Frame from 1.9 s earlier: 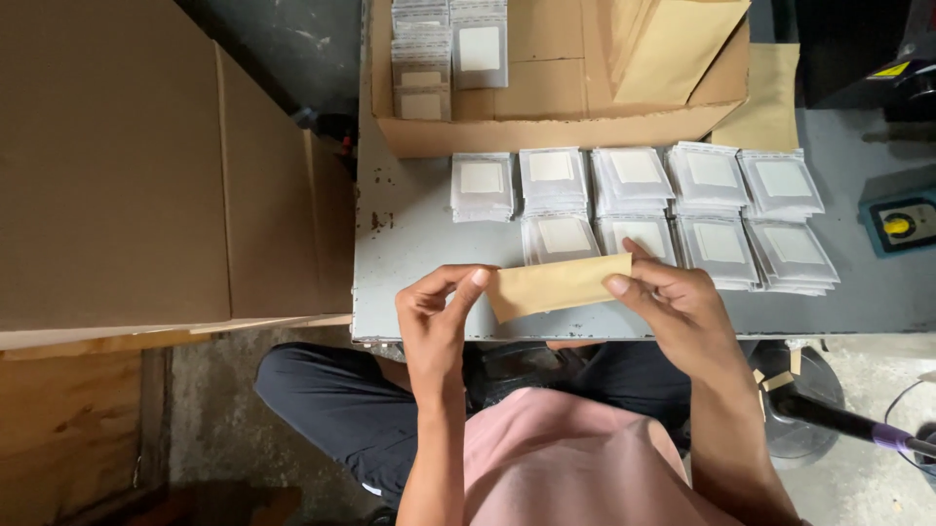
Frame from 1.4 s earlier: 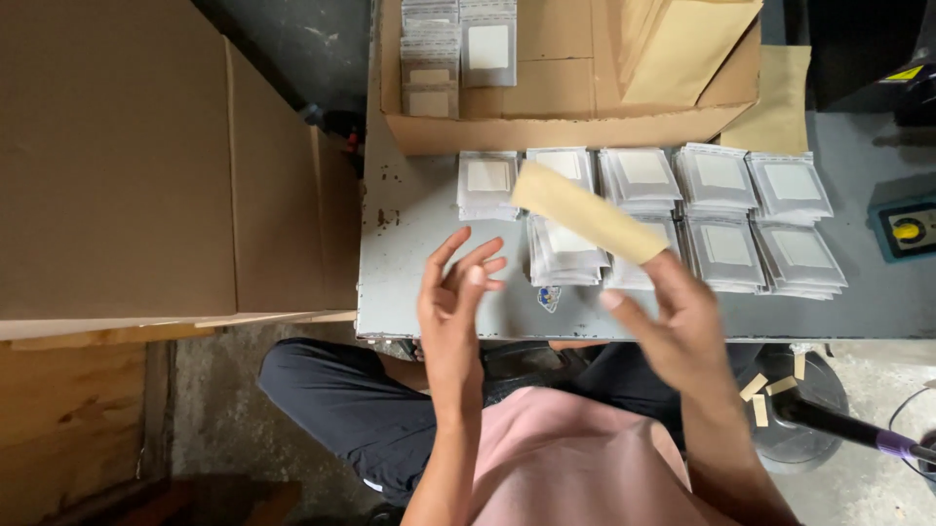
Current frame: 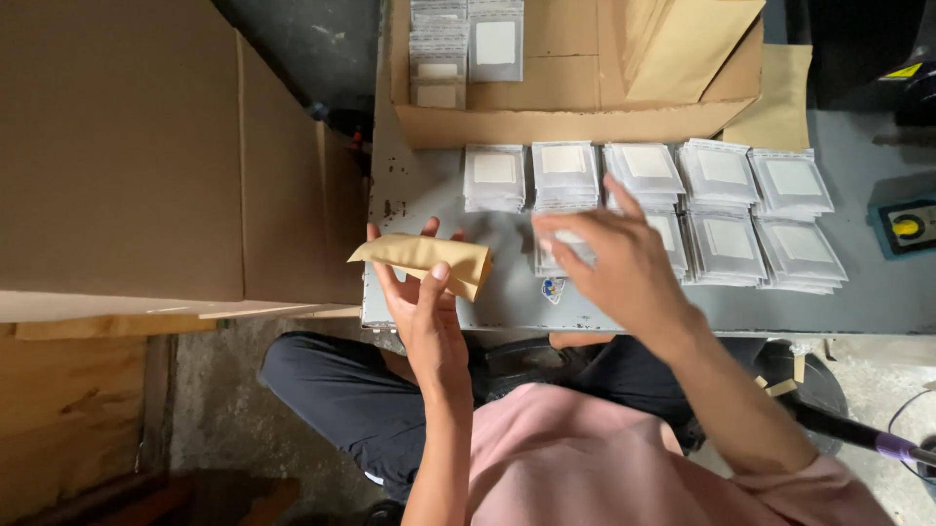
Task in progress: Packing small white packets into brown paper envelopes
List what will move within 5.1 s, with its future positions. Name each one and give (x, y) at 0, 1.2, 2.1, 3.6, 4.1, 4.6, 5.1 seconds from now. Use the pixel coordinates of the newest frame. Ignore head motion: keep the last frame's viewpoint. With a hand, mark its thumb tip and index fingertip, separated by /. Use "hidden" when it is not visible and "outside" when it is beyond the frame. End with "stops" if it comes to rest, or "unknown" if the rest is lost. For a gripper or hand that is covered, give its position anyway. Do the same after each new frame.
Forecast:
brown paper envelope: (424, 260) (425, 259) (426, 248) (457, 243) (596, 223) (616, 250) (572, 239)
small white packet: (494, 172) (512, 173) (509, 256) hidden hidden hidden hidden
left hand: (450, 264)/(370, 226) (412, 257)/(384, 229) (420, 248)/(386, 235) (443, 242)/(427, 224) (530, 268)/(548, 279) (516, 257)/(521, 235) (525, 178)/(522, 173)
right hand: (551, 244)/(535, 224) (541, 173)/(542, 114) (528, 257)/(516, 250) (525, 263)/(533, 222) (633, 206)/(642, 197) (644, 222)/(653, 193) (599, 296)/(611, 294)

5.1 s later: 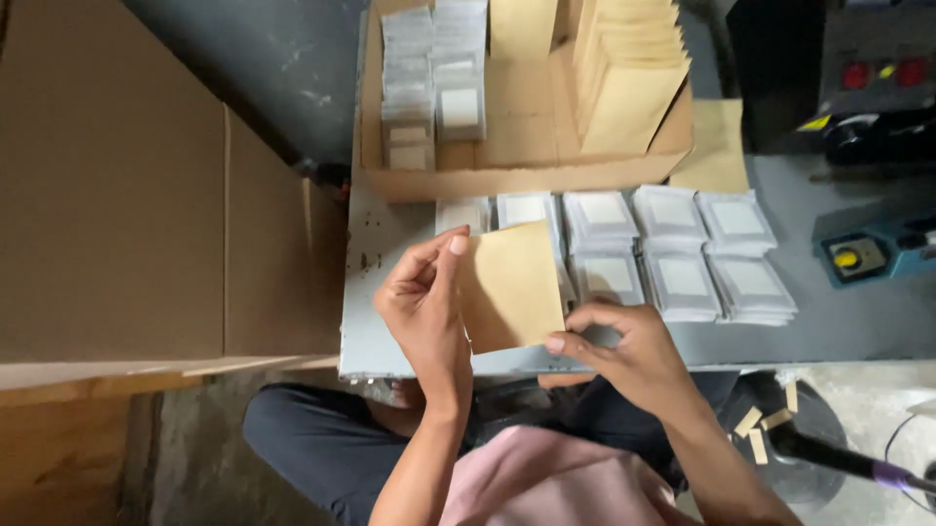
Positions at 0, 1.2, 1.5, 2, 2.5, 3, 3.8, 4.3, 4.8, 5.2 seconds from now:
brown paper envelope: (510, 286) (668, 100) (653, 98) (634, 110) stops
brown paper envelope: (714, 146) (714, 146) (714, 146) (714, 146) (714, 146) (714, 146) (725, 139) (790, 122) (636, 234) (583, 249)
left hand: (459, 236)/(459, 231) (675, 61)/(677, 56) (639, 71)/(644, 67) (616, 85)/(625, 77) (617, 94)/(618, 67) (615, 122)/(610, 104) (597, 141)/(594, 122) (637, 180)/(633, 153) (595, 261)/(588, 264) (538, 256)/(538, 250)
right hand: (543, 337)/(555, 335) (762, 59)/(765, 58) (728, 61)/(731, 50) (704, 85)/(706, 69) (709, 89)/(715, 63) (720, 163)/(744, 161) (743, 166)/(763, 174) (776, 173)/(797, 150) (684, 220)/(688, 230) (644, 248)/(643, 244)

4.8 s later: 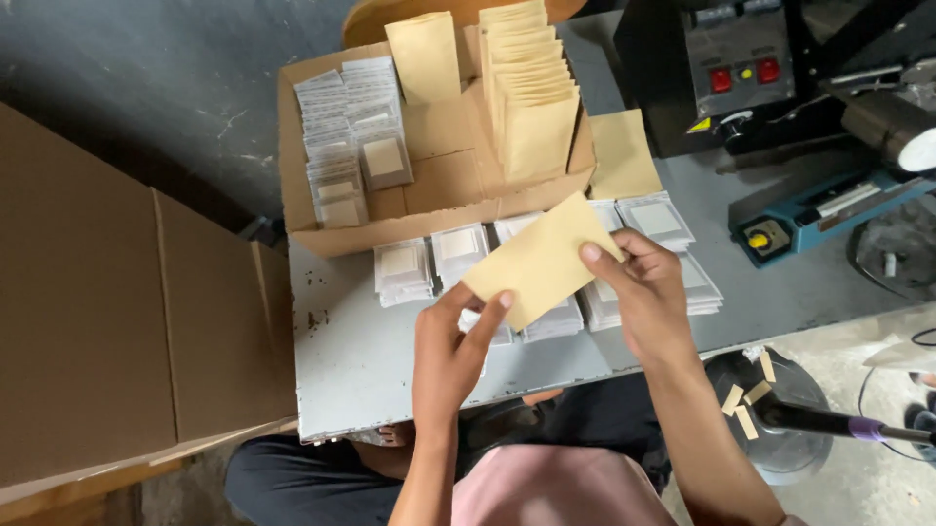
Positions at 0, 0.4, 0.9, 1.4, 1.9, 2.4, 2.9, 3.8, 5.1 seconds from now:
brown paper envelope: (544, 263) (478, 280) (463, 282) (454, 294) (451, 316) (438, 313) (456, 332) (442, 338) (441, 328)
left hand: (505, 297)/(503, 300) (453, 301)/(452, 295) (456, 315)/(446, 295) (450, 312)/(432, 295) (440, 319)/(429, 307) (456, 339)/(449, 324) (463, 369)/(453, 358) (449, 344)/(437, 345) (443, 339)/(433, 338)
right hand: (580, 246)/(588, 253) (553, 275)/(553, 270) (570, 275)/(546, 271) (550, 277)/(552, 260) (525, 312)/(537, 301) (502, 347)/(516, 313) (530, 316)/(553, 316) (532, 329)/(538, 313) (518, 330)/(533, 302)

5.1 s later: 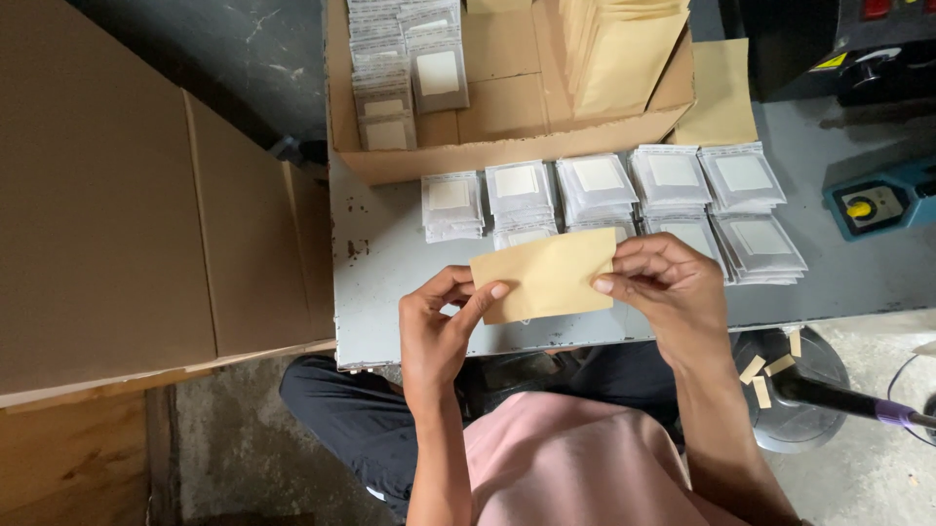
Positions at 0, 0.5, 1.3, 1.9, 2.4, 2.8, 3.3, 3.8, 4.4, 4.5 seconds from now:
brown paper envelope: (544, 276) (554, 235) (559, 210) (565, 210) (548, 201) (427, 220) (393, 235) (324, 251) (332, 259) (332, 257)
small white packet: (450, 199) (450, 199) (450, 199) (450, 199) (450, 199) (450, 199) (450, 199) (450, 199) (434, 213) (431, 215)
left hand: (514, 285)/(501, 283) (492, 241)/(497, 245) (495, 216)/(491, 214) (501, 240)/(486, 212) (476, 241)/(432, 176) (460, 243)/(373, 170) (420, 238)/(346, 194) (322, 244)/(275, 235) (328, 253)/(288, 246) (325, 251)/(286, 245)
right hand: (591, 284)/(611, 254) (607, 227)/(624, 248) (637, 204)/(632, 209) (639, 208)/(615, 187) (605, 223)/(589, 203) (471, 327)/(460, 257) (455, 314)/(446, 271) (460, 244)/(444, 231) (445, 234)/(435, 230) (443, 235)/(433, 231)

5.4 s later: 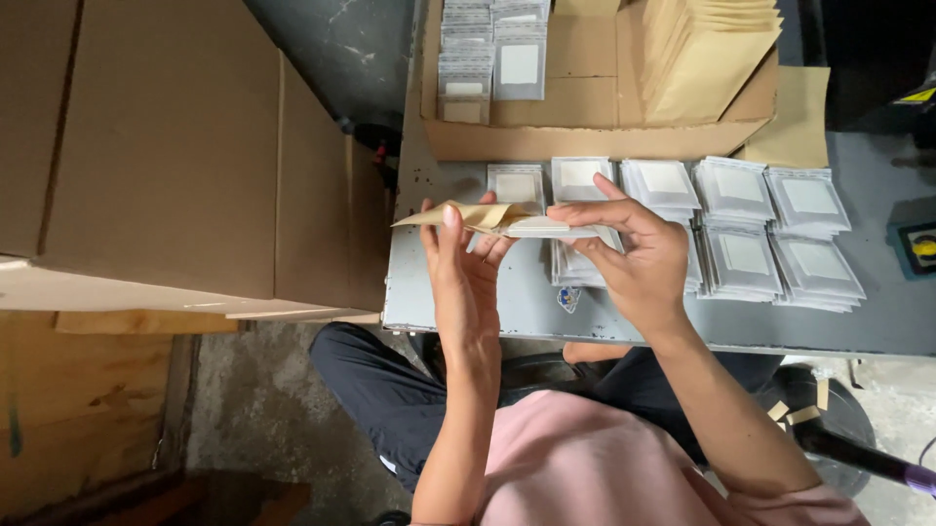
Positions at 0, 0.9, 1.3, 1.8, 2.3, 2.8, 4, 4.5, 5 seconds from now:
brown paper envelope: (461, 218) (470, 222) (472, 227) (475, 229) (478, 231) (490, 230) (561, 235) (576, 254) (581, 175)
small white packet: (553, 228) (556, 235) (547, 241) (542, 241) (543, 245) (545, 248) hidden hidden hidden
left hand: (444, 207)/(432, 200) (473, 219)/(426, 206) (477, 224)/(431, 212) (481, 226)/(434, 214) (476, 226)/(442, 220) (498, 230)/(452, 218) (485, 226)/(532, 218) (545, 226)/(531, 200) (523, 144)/(524, 134)
right hand: (559, 234)/(570, 226) (554, 240)/(553, 225) (543, 246)/(550, 218) (540, 245)/(542, 234) (538, 248)/(540, 240) (548, 239)/(555, 208) (552, 243)/(561, 225) (580, 226)/(583, 201) (596, 232)/(588, 216)

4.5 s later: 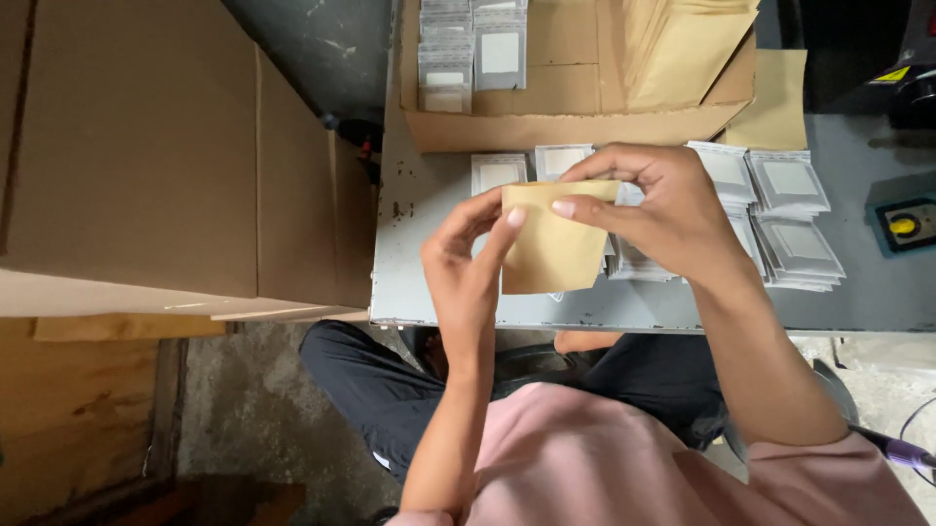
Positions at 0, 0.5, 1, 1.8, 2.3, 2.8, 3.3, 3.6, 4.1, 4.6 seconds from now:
brown paper envelope: (556, 235) (550, 154) (641, 165) (746, 28) (715, 53) (708, 59) stops
brown paper envelope: (774, 101) (774, 101) (774, 101) (774, 101) (774, 101) (774, 101) (774, 101) (774, 101) (795, 90) (858, 63)
left hand: (525, 209)/(511, 183) (499, 124)/(500, 114) (606, 116)/(607, 120) outside (678, 23)/(694, 19) (678, 30)/(688, 17) (672, 43)/(680, 12) (695, 37)/(691, 5) (636, 146)/(627, 118) (592, 154)/(590, 147)
right hand: (561, 209)/(563, 184) (578, 215)/(570, 200) (697, 138)/(705, 124) outside (774, 19)/(780, 19) (771, 45)/(774, 31) (773, 41)/(775, 24) (819, 32)/(828, 18) (796, 127)/(821, 138) (863, 105)/(857, 120)

